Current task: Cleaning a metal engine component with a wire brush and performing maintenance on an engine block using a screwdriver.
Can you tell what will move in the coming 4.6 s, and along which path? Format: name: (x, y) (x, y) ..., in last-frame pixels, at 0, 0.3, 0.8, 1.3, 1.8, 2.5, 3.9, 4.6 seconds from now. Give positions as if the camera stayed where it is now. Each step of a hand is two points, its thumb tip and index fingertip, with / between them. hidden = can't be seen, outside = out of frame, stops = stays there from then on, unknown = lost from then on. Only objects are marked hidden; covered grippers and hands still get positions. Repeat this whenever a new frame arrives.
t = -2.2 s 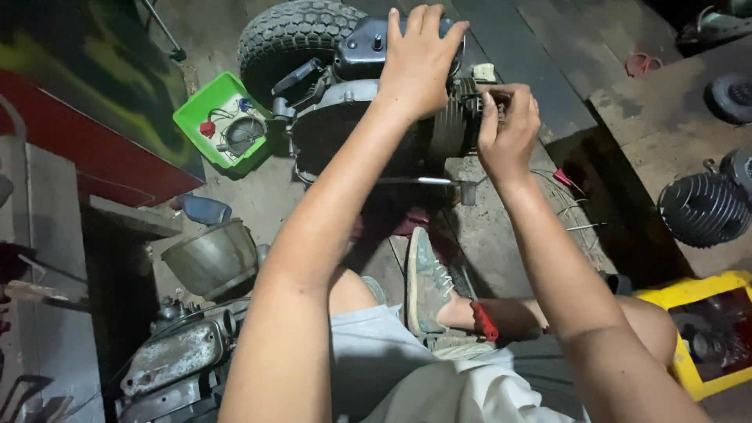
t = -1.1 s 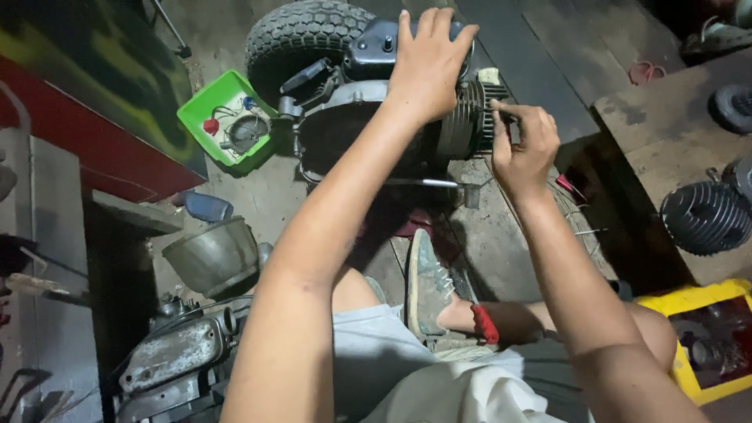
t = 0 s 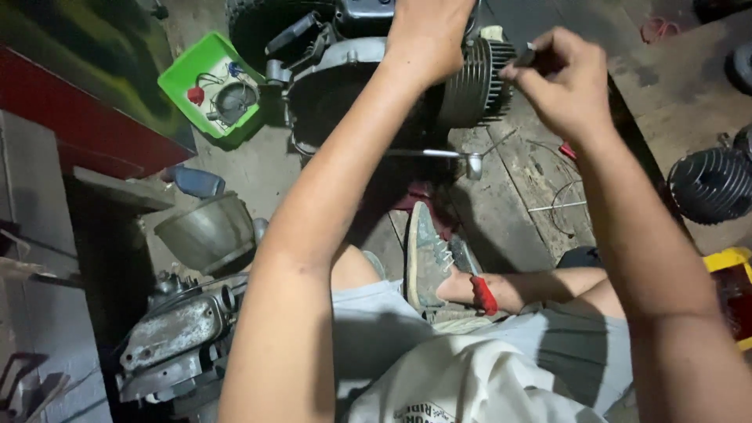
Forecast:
yellow-handled screwdriver: (489, 150) (489, 150) (489, 150) (485, 168) (496, 143) outside (494, 146) (518, 150)
small metal sleeve nut: (525, 56) (523, 70) (481, 47) hidden hidden hidden (486, 55) (481, 56)
left hand: (447, 38)/outside (447, 45)/outside (475, 41)/(481, 37) (478, 41)/(481, 42) (473, 41)/(481, 40) (478, 51)/(481, 53) (480, 55)/(485, 47) (478, 49)/(483, 46)
right hand: (514, 77)/(522, 69) (512, 69)/(514, 59) (513, 53)/(518, 27) (465, 190)/(471, 189) (495, 149)/(500, 141) outside (486, 147)/(489, 125) (519, 167)/(522, 156)

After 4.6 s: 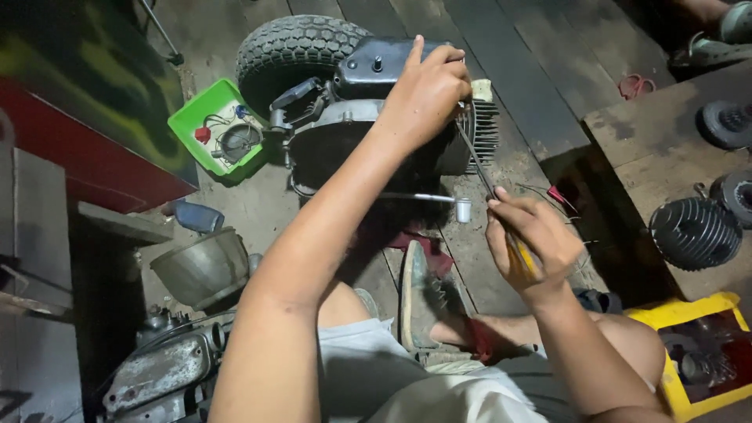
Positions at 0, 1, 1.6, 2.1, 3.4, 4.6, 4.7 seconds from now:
yellow-handled screwdriver: (495, 197) (483, 184) (480, 197) (480, 194) (474, 201) (466, 201) (468, 200)
right hand: (495, 214)/(497, 204) (474, 191)/(480, 181) (474, 201)/(477, 193) (470, 202)/(475, 193) (465, 207)/(472, 200) stops

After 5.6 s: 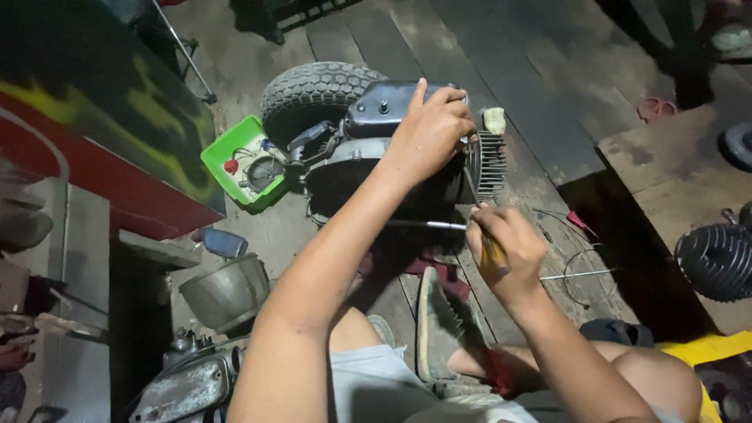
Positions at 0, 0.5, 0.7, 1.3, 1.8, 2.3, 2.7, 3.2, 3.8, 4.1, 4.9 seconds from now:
yellow-handled screwdriver: (481, 211) (476, 217) (479, 221) (488, 215) (483, 214) (493, 216) (495, 220) (501, 228) (497, 222) stops
right hand: (473, 219)/(477, 211) (469, 230)/(471, 217) (471, 234)/(474, 223) (483, 223)/(494, 222) (481, 229)/(485, 226) (487, 222)/(495, 218) (488, 227)/(490, 226) (495, 230)/(497, 233) (491, 226)/(491, 229) (490, 218)/(489, 218) (495, 224)/(493, 225)

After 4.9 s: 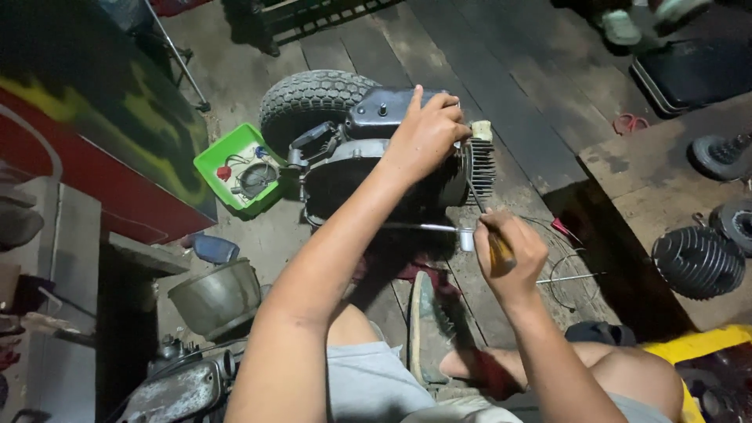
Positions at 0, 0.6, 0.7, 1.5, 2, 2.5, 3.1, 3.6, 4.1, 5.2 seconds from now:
yellow-handled screwdriver: (485, 216) (483, 214) (483, 215) (477, 214) (478, 202) (474, 203) (473, 209) (480, 207) (469, 218) (513, 149)
small metal sleeve nut: (459, 145) (459, 145) (459, 147) (458, 146) (459, 148) (454, 147) (456, 149) (458, 147) (455, 148) (408, 86)
left hand: (454, 147)/(462, 139) (453, 146)/(461, 142) (453, 147)/(462, 142) (452, 151)/(461, 143) (453, 153)/(462, 145) (452, 148)/(460, 143) (451, 150)/(461, 145) (453, 148)/(464, 144) (449, 151)/(460, 143) (417, 103)/(408, 87)
right hand: (482, 220)/(480, 221) (480, 217)/(475, 217) (479, 216)/(474, 216) (474, 215)/(471, 214) (474, 204)/(469, 200) (469, 207)/(467, 204) (470, 210)/(467, 207) (478, 205)/(475, 206) (466, 219)/(464, 221) (523, 151)/(560, 124)

